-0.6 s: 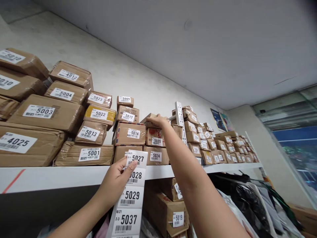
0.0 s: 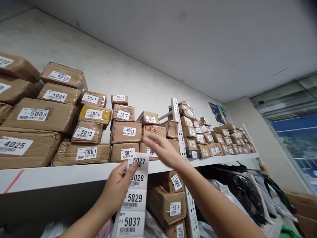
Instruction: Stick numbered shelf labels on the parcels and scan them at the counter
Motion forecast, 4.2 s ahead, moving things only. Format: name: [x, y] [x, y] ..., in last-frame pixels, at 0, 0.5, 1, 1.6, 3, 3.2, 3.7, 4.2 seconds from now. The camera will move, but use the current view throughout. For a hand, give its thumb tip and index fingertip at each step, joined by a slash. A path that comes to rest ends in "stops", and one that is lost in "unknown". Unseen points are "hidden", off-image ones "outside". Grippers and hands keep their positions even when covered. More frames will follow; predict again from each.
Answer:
strip of numbered labels: [134, 196] [172, 223] outside outside [180, 210] [181, 210] [185, 214] outside
label 5028: [137, 179] [170, 204] [199, 212] [214, 214] [175, 149] stops
label 5029: [134, 200] [173, 227] [210, 232] [233, 236] [174, 176] [174, 171] [178, 127] [173, 128]
label 5027: [139, 161] [171, 185] [199, 194] hidden hidden hidden hidden hidden
label 5037: [131, 223] outside outside outside [176, 192] [176, 186] [181, 182] [150, 216]
label 5038: hidden hidden outside hidden [180, 210] [179, 202] [184, 202] outside
left hand: [138, 162]/[138, 173] [173, 186]/[167, 182] [204, 210]/[189, 199] [220, 214]/[205, 206] [173, 176]/[174, 180] [177, 171]/[174, 176] [186, 186]/[178, 185] [155, 221]/[146, 216]
right hand: [142, 139]/[141, 136] [176, 182]/[175, 181] [206, 188]/[200, 189] [228, 214]/[221, 212] [179, 161]/[175, 159] [179, 171]/[176, 168] [180, 130]/[179, 131] [174, 129]/[176, 124]

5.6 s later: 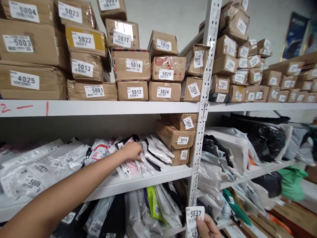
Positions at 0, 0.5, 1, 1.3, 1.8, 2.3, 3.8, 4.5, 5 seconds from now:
strip of numbered labels: hidden hidden hidden [143, 181] [143, 188] [141, 185] [136, 182] [138, 193] [140, 188]
label 5027: hidden hidden hidden hidden [151, 188] [158, 192] hidden hidden hidden
label 5037: hidden hidden hidden [147, 172] hidden hidden [140, 164] [141, 165] hidden
label 5038: hidden hidden hidden hidden hidden hidden [139, 172] [139, 176] [143, 167]
left hand: [140, 160]/[138, 156] [146, 158]/[142, 156] [139, 163]/[141, 161] [140, 159]/[141, 161] [135, 160]/[138, 165] [135, 162]/[138, 167] [141, 159]/[142, 164] [142, 161]/[145, 158] [142, 162]/[144, 167]

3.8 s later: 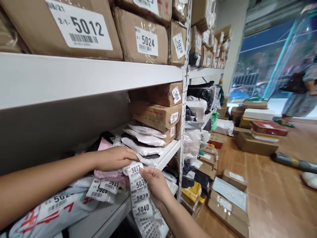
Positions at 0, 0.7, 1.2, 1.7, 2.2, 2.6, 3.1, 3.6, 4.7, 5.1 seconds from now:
strip of numbered labels: [141, 200] [148, 208] [152, 204] [144, 200] [155, 206] [162, 210] [157, 198] [157, 197] [165, 195] [172, 198]
label 5038: [139, 184] [141, 184] [142, 171] [137, 165] [138, 165] [139, 168] [139, 167] stops
left hand: [133, 164]/[135, 169] [133, 163]/[135, 158] [136, 166]/[140, 170] [138, 161]/[140, 163] [139, 162]/[139, 161] [138, 164]/[144, 158] [140, 168]/[147, 161] unknown
right hand: [140, 169]/[137, 175] [145, 182]/[149, 194] [146, 170]/[143, 172] [141, 161]/[147, 172] [147, 176]/[145, 180] [160, 185]/[162, 189] [149, 164]/[147, 165] [144, 158]/[148, 161] [153, 165]/[160, 176] [156, 158]/[153, 160]

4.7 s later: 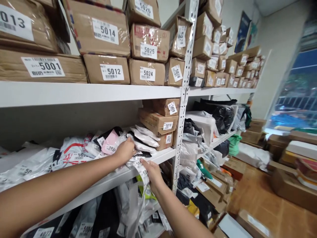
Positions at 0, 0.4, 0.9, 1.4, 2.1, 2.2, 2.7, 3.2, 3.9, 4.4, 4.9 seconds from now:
strip of numbered labels: [144, 182] [146, 183] [143, 175] [149, 170] [146, 169] [145, 168] [142, 170] [148, 167] [145, 165] [147, 168] [153, 162]
left hand: [134, 149]/[133, 146] [135, 146]/[139, 145] [142, 143]/[145, 141] [140, 143]/[141, 138] [138, 141]/[140, 142] [135, 145]/[139, 148] [142, 143]/[143, 142] [141, 142]/[142, 141] [141, 133]/[145, 138] [143, 139]/[142, 142] [143, 141]/[144, 132]
right hand: [141, 158]/[146, 168] [144, 152]/[143, 154] [142, 142]/[144, 149] [146, 156]/[146, 163] [145, 147]/[149, 151] [146, 145]/[149, 150] [140, 141]/[144, 150] [143, 142]/[144, 148] [142, 140]/[143, 141] [143, 141]/[149, 148] [152, 148]/[155, 153]

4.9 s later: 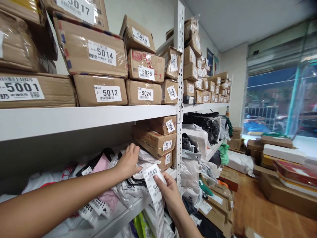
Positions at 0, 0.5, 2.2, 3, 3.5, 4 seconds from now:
strip of numbered labels: [156, 195] [148, 182] hidden hidden hidden hidden
small cardboard box 5026: [138, 36] [138, 36] [137, 43] outside hidden hidden
left hand: [140, 165]/[140, 153] [146, 156]/[145, 158] unknown
right hand: [154, 176]/[157, 181] [147, 158]/[153, 167] [121, 21]/[148, 18] unknown

